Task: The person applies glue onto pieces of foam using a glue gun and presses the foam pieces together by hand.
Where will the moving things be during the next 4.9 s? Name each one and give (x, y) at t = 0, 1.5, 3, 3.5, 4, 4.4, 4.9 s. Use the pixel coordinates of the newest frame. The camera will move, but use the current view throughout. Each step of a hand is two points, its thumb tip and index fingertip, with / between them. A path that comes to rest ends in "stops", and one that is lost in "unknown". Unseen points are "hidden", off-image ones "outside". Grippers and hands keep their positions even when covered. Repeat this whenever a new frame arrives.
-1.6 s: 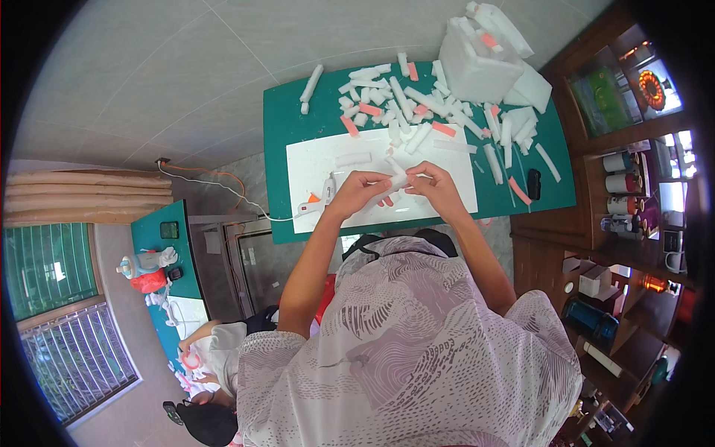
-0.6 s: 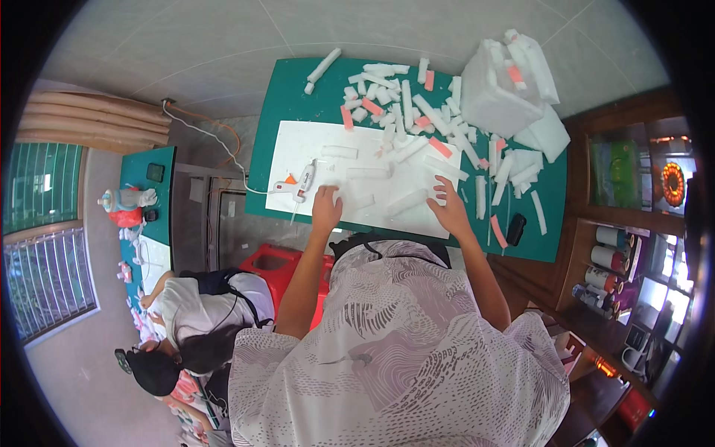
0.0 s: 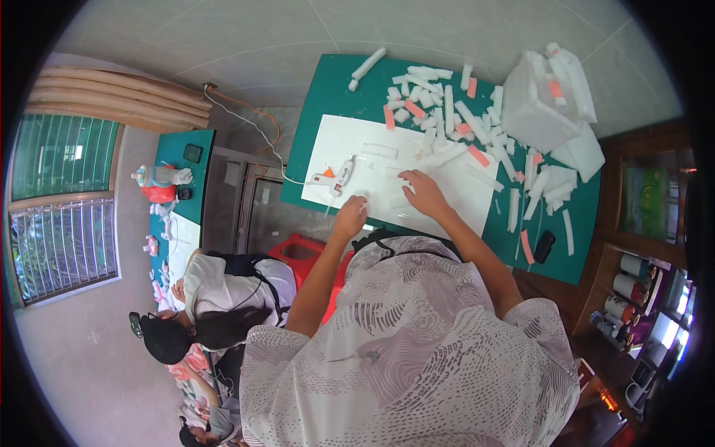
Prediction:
white hot glue gun: (340, 178) (316, 171) (318, 179) (329, 178) (321, 178) stops
small white foam piece: (364, 199) (381, 172) (363, 168) (377, 192) (362, 193) (350, 174) hidden
left hand: (364, 210)/(365, 202) (314, 189)/(320, 180) (317, 194)/(320, 190) (315, 188)/(322, 176) (360, 198)/(366, 192) (341, 175)/(350, 172) (342, 185)/(341, 178)
right hand: (408, 189)/(404, 178) (384, 183)/(384, 180) (368, 174)/(366, 172) (381, 198)/(380, 191) (370, 204)/(364, 196) (399, 181)/(396, 163) (373, 175)/(375, 170)

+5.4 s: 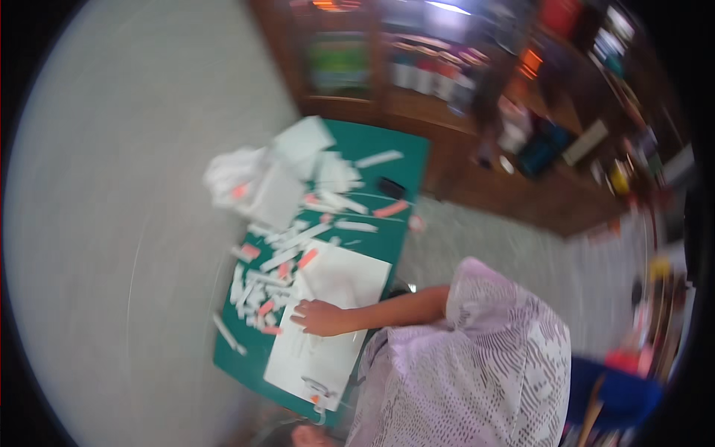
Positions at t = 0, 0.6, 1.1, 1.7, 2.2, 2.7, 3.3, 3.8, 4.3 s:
left hand: (309, 427)/(302, 424) (250, 383)/(245, 381) (312, 327)/(297, 320) (339, 324)/(344, 325) (308, 418)/(305, 416) (288, 415)/(288, 415) (297, 373)/(293, 369) (297, 364)/(289, 363) (280, 407)/(274, 404)
right hand: (312, 329)/(297, 316) (358, 266)/(358, 255) (390, 239)/(389, 233) (392, 233)/(390, 228) (370, 242)/(370, 237) (369, 274)/(370, 268) (373, 288)/(375, 282) (370, 292)/(371, 286) (376, 292)/(378, 286)

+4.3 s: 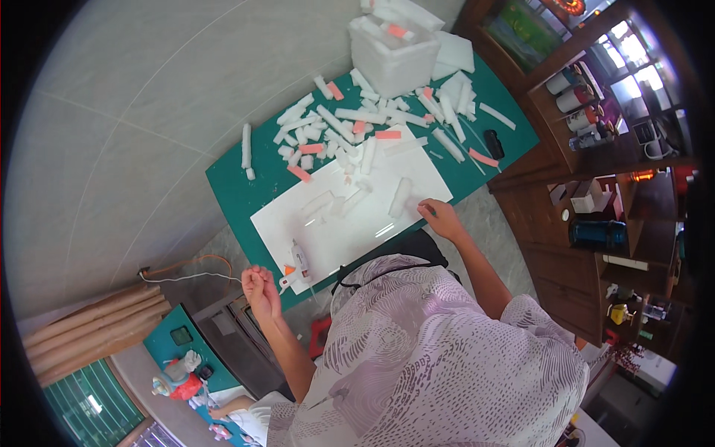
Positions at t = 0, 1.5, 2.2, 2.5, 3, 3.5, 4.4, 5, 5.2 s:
left hand: (257, 276)/(251, 269) (342, 225)/(355, 183) (325, 223)/(349, 193) (316, 225)/(345, 199) (309, 229)/(339, 202) (241, 282)/(247, 283) (211, 307)/(222, 293) (223, 262)/(223, 255) (224, 264)/(238, 264)
right hand: (421, 210)/(422, 207) (383, 208)/(379, 202) (392, 204)/(377, 209) (387, 207)/(374, 216) (375, 224)/(369, 218) (441, 173)/(424, 179) (447, 176)/(433, 183) (447, 181)/(436, 187) (451, 184)/(440, 189)

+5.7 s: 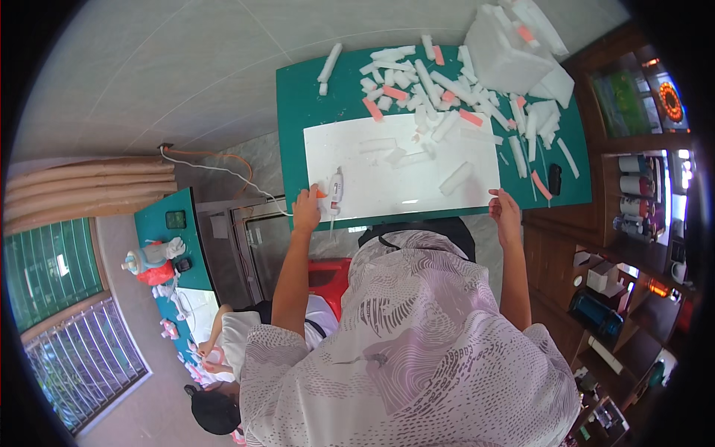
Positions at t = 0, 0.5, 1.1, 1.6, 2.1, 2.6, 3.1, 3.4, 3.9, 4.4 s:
white hot glue gun: (333, 191) (280, 165) (280, 161) (326, 161) stops
small white foam piece: (394, 155) (394, 155) (394, 155) (394, 155) (394, 155) (390, 157) (379, 162) (378, 165) (372, 168) (372, 168)
short white foam strip: (455, 179) (455, 179) (455, 179) (455, 179) (454, 182) (426, 157) (424, 158) (422, 160) (429, 155) (454, 177)
left hand: (314, 212)/(316, 190) (290, 193)/(304, 172) (298, 184)/(299, 174) (319, 188)/(316, 165) (366, 172)/(365, 155) (389, 170)/(386, 151) (382, 171)/(374, 157) (382, 176)/(373, 160) (316, 258)/(295, 248) (367, 245)/(351, 232)
right hand: (501, 191)/(490, 193) (496, 191)/(485, 193) (491, 187)/(480, 189) (484, 189)/(476, 190) (459, 182)/(461, 167) (426, 170)/(422, 151) (425, 167)/(425, 156) (424, 171)/(423, 158) (434, 174)/(431, 142) (440, 190)/(428, 158)

